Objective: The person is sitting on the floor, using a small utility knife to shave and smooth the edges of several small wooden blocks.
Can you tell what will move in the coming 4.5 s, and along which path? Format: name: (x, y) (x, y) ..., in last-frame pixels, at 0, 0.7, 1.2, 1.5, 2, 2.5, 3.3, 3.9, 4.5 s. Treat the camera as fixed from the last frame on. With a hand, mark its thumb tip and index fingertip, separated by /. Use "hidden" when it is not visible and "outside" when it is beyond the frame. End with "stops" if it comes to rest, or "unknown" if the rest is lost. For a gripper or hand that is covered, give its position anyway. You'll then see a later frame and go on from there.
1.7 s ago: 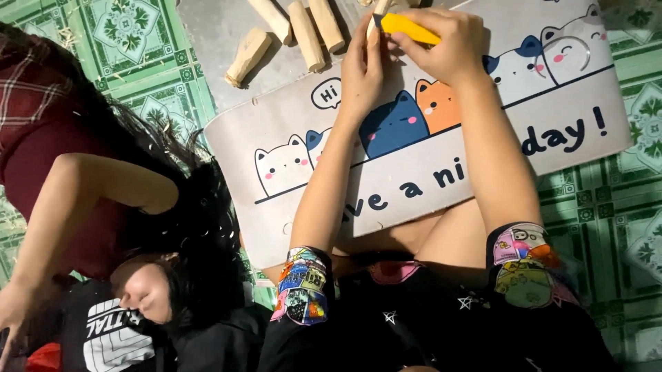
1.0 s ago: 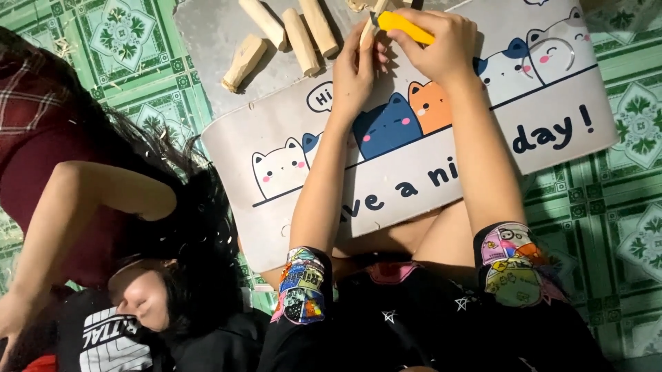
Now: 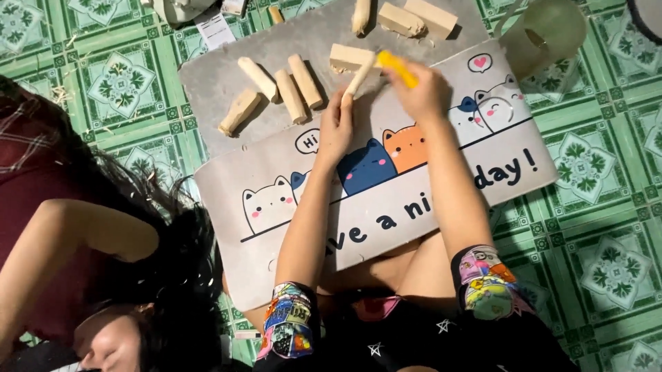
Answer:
yellow utility knife: (396, 68) (375, 105) (413, 85) (380, 101) (378, 108) (381, 109) (379, 105) (372, 107) (372, 116)
thin whittled wooden stick: (360, 75) (351, 91) (354, 93) (354, 102) (346, 104) (354, 98) (349, 89) (346, 95) (345, 109)
left hand: (348, 98)/(353, 86) (343, 108)/(349, 93) (347, 110)/(353, 95) (351, 114)/(360, 103) (356, 112)/(355, 96) (364, 111)/(352, 86) (359, 100)/(352, 76) (361, 105)/(358, 82) (355, 121)/(350, 101)
right hand: (387, 74)/(392, 65) (365, 105)/(372, 93) (394, 78)/(404, 83) (369, 102)/(372, 90) (368, 115)/(373, 100) (369, 112)/(373, 96) (368, 106)/(369, 91) (368, 110)/(362, 92) (364, 121)/(368, 106)

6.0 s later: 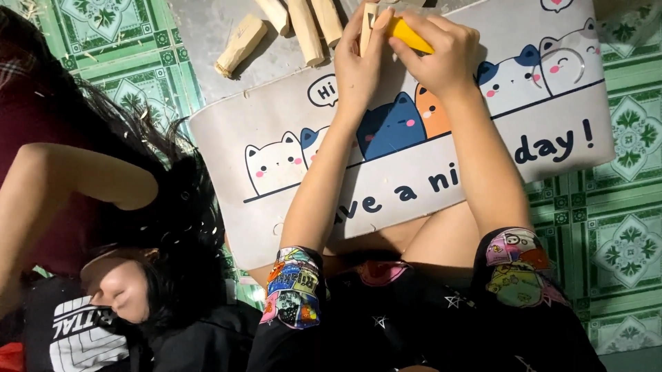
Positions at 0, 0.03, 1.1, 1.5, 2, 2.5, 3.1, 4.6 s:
yellow utility knife: (410, 35) (409, 35) (438, 14) (454, 34) (416, 21) (404, 32) (446, 19) hidden
thin whittled wooden stick: (367, 28) (368, 28) (403, 38) (408, 36) (373, 20) (372, 19) (385, 19) (396, 26)
left hand: (384, 28)/(370, 0) (384, 27)/outside (391, 30)/(406, 13) (386, 32)/(413, 34) (355, 16)/(380, 28) (354, 20)/(379, 17) (366, 25)/(385, 5) (370, 36)/(390, 15)
right hand: (389, 35)/(400, 14) (389, 35)/(400, 14) (420, 14)/(419, 8) outside (401, 27)/(412, 8) (392, 36)/(396, 14) (431, 6)/(444, 3) (427, 11)/outside

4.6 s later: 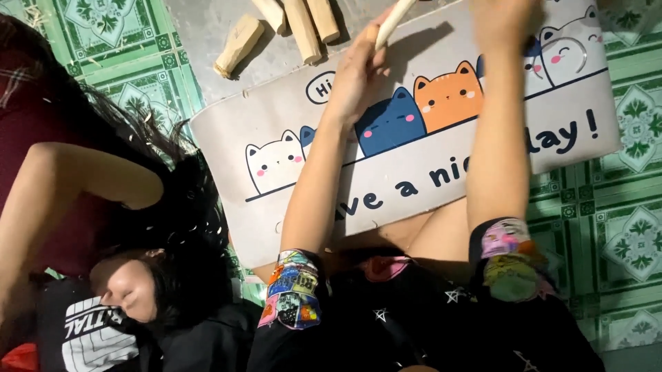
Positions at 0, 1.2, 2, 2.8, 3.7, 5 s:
yellow utility knife: hidden (413, 28) outside (410, 35) (431, 17) (456, 10)
thin whittled wooden stick: (393, 22) (379, 18) (395, 17) (378, 26) (388, 27) (408, 21)
left hand: (367, 32)/(387, 10) (364, 29)/(376, 2) (372, 31)/(390, 5) (361, 29)/(381, 7) (370, 33)/(388, 10) (389, 38)/(406, 15)
right hand: (425, 5)/outside (396, 34)/(405, 13) outside (396, 39)/(403, 19) (408, 24)/(420, 6) outside/(437, 5)

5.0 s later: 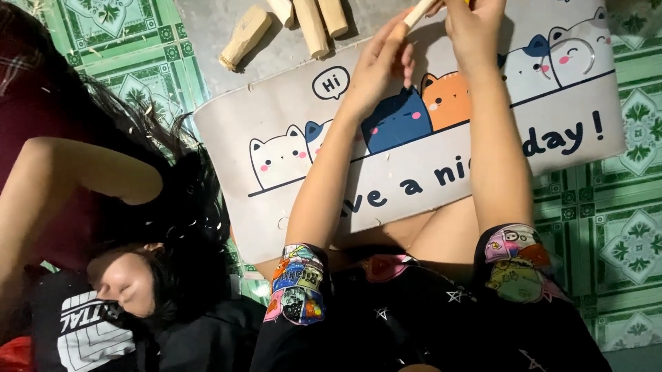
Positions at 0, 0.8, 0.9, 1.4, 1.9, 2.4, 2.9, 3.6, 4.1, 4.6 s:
yellow utility knife: (468, 3) (410, 24) (411, 23) (461, 7) (459, 12) (422, 19) (423, 23) (421, 26) (483, 3) (427, 14)
thin whittled wooden stick: (418, 12) (377, 11) (377, 10) (390, 11) (392, 15) (384, 14) (385, 33) (385, 18) (395, 15) (385, 19)
left hand: (399, 29)/(416, 6) (364, 14)/(384, 25) (364, 13)/(385, 27) (372, 19)/(391, 18) (377, 25)/(391, 3) (371, 20)/(390, 2) (375, 20)/(397, 0) (367, 14)/(391, 33) (375, 21)/(400, 19) (370, 17)/(396, 7)
right hand: outside (397, 26)/(405, 7) (397, 25)/(404, 6) outside outside/(458, 2) (407, 23)/(418, 5) (408, 30)/(412, 4) (407, 23)/outside outside/(458, 1) (409, 17)/outside

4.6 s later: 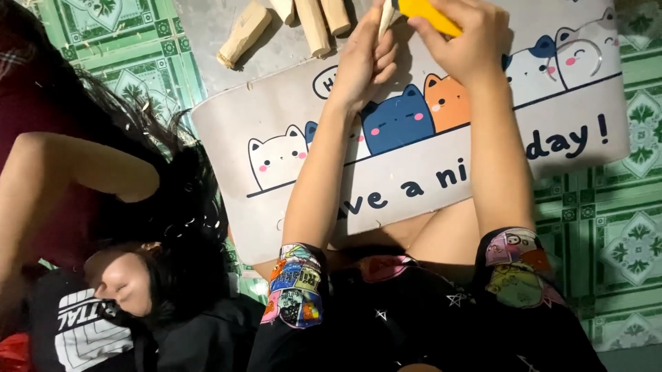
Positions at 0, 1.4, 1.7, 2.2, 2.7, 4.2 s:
yellow utility knife: (428, 13) hidden (414, 22) (425, 11) (433, 12) (410, 14)
thin whittled wooden stick: (386, 18) (390, 11) (377, 15) (381, 16) (383, 19) (371, 15)
left hand: (370, 16)/(397, 6) (373, 15)/outside (359, 11)/outside (364, 18)/outside (367, 18)/outside (389, 14)/(393, 1)
right hand: (410, 16)/outside outside (401, 25)/(411, 1) (406, 11)/outside (410, 5)/outside (397, 14)/outside

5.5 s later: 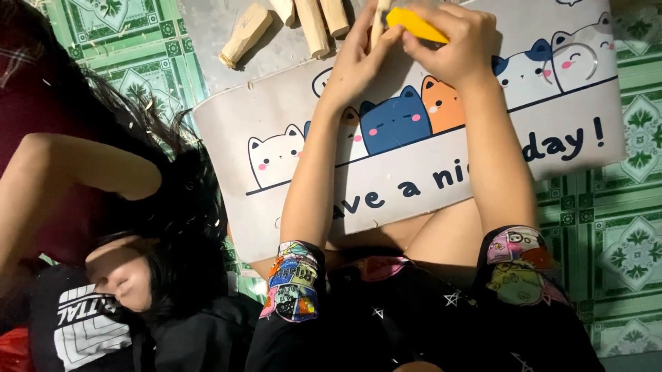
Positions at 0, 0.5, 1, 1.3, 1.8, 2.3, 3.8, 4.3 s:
left hand: (396, 37)/outside (395, 33)/(391, 0) (398, 35)/outside (395, 32)/outside stops

